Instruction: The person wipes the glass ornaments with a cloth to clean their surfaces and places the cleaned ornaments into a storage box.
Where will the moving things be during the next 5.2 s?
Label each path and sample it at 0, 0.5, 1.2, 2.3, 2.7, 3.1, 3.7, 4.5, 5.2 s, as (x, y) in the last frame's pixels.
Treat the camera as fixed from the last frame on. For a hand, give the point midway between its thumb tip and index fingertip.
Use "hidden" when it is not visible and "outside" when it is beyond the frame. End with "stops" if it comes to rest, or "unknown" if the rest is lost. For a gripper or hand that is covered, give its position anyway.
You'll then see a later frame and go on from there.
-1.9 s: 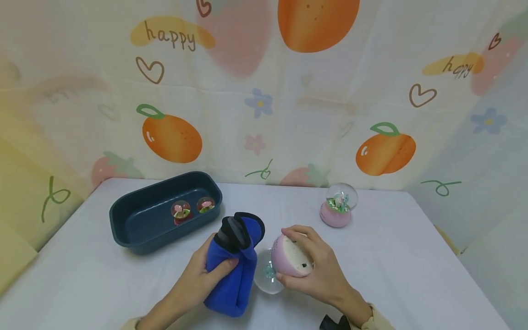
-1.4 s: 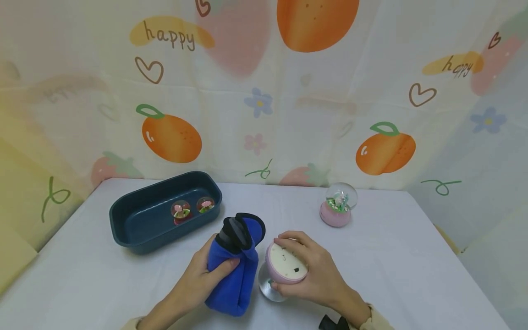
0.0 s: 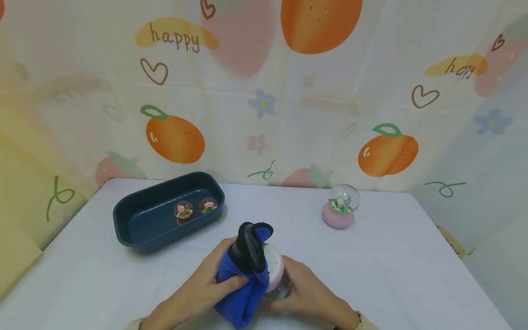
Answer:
blue cloth with black trim: (244, 277) (244, 279) (226, 264) (230, 271) (240, 276) (229, 268) (224, 262) (244, 283) (249, 283)
left hand: (244, 255) (244, 257) (222, 244) (225, 244) (238, 252) (224, 241) (217, 241) (244, 258) (250, 264)
right hand: (257, 283) (261, 279) (265, 273) (262, 279) (263, 277) (264, 274) (267, 266) (265, 270) (266, 273)

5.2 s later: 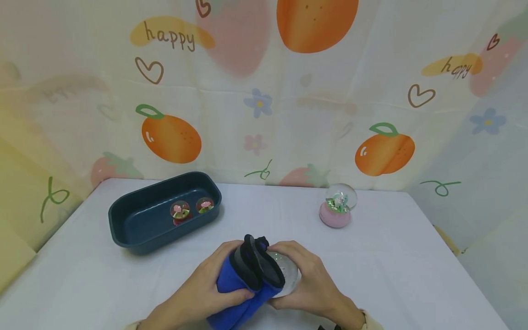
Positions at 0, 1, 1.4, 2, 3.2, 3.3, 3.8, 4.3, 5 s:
blue cloth with black trim: (246, 283) (236, 285) (228, 279) (232, 281) (240, 281) (241, 283) (229, 278) (234, 284) (231, 283)
glass snow globe with pink base: (283, 277) (273, 287) (266, 285) (270, 277) (277, 276) (280, 277) (267, 284) (272, 285) (266, 291)
left hand: (247, 264) (239, 260) (232, 254) (236, 256) (241, 260) (245, 262) (233, 251) (239, 262) (233, 260)
right hand: (263, 273) (259, 281) (261, 284) (267, 273) (261, 273) (261, 272) (261, 279) (263, 284) (264, 290)

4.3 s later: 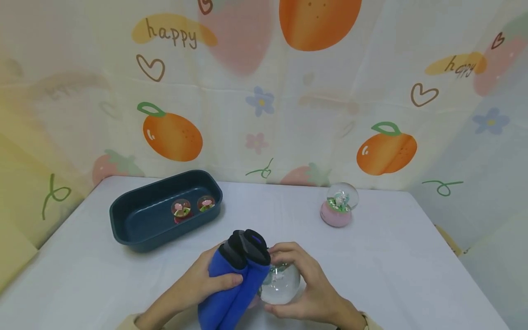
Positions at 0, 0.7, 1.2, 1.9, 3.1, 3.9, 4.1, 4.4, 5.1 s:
right hand: (263, 282) (264, 289) (262, 277) (262, 269) (263, 284) (259, 272) (260, 275) (259, 277) (262, 286)

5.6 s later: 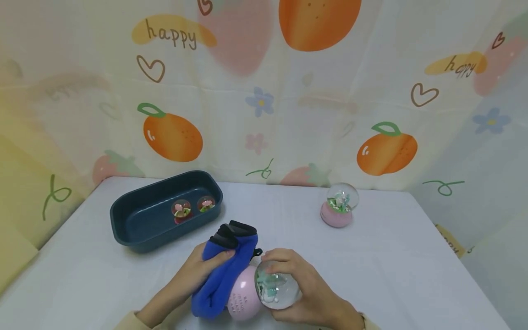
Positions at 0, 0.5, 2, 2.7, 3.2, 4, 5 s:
blue cloth with black trim: (224, 270) (219, 264) (225, 292) (225, 295) stops
glass snow globe with pink base: (262, 288) (269, 275) (237, 193) (206, 176) (196, 178) (189, 184) (194, 188)
left hand: (229, 244) (225, 241) (232, 269) (231, 280) stops
right hand: (264, 288) (270, 273) (238, 187) (207, 171) (194, 174) (182, 179) (199, 184)

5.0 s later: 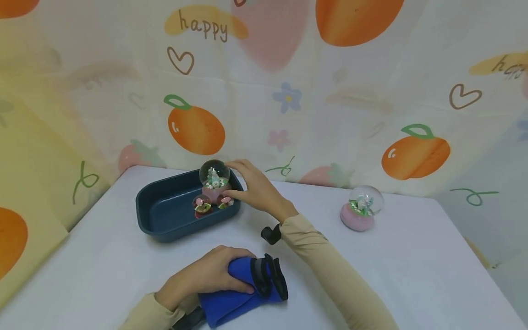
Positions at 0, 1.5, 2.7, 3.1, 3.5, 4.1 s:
blue cloth with black trim: (244, 292) (245, 292) (245, 291) (248, 293) (251, 292) (254, 287)
right hand: (221, 178) (286, 208) (351, 191) (356, 195) (356, 205) (353, 206)

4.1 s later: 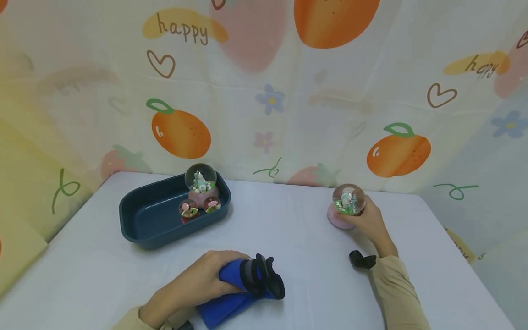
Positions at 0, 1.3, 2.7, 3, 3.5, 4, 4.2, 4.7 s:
blue cloth with black trim: (241, 291) (237, 255) (239, 266) (234, 269) (229, 262) (232, 267) (227, 260) (231, 267)
glass snow globe with pink base: (346, 206) (318, 206) (268, 260) (266, 265) (259, 266) (263, 267) (254, 264) (257, 269)
left hand: (248, 275) (228, 234) (235, 239) (234, 239) (232, 237) (233, 238) (227, 232) (232, 237)
right hand: (340, 205) (311, 206) (254, 262) (253, 267) (248, 264) (248, 264) (246, 260) (246, 266)

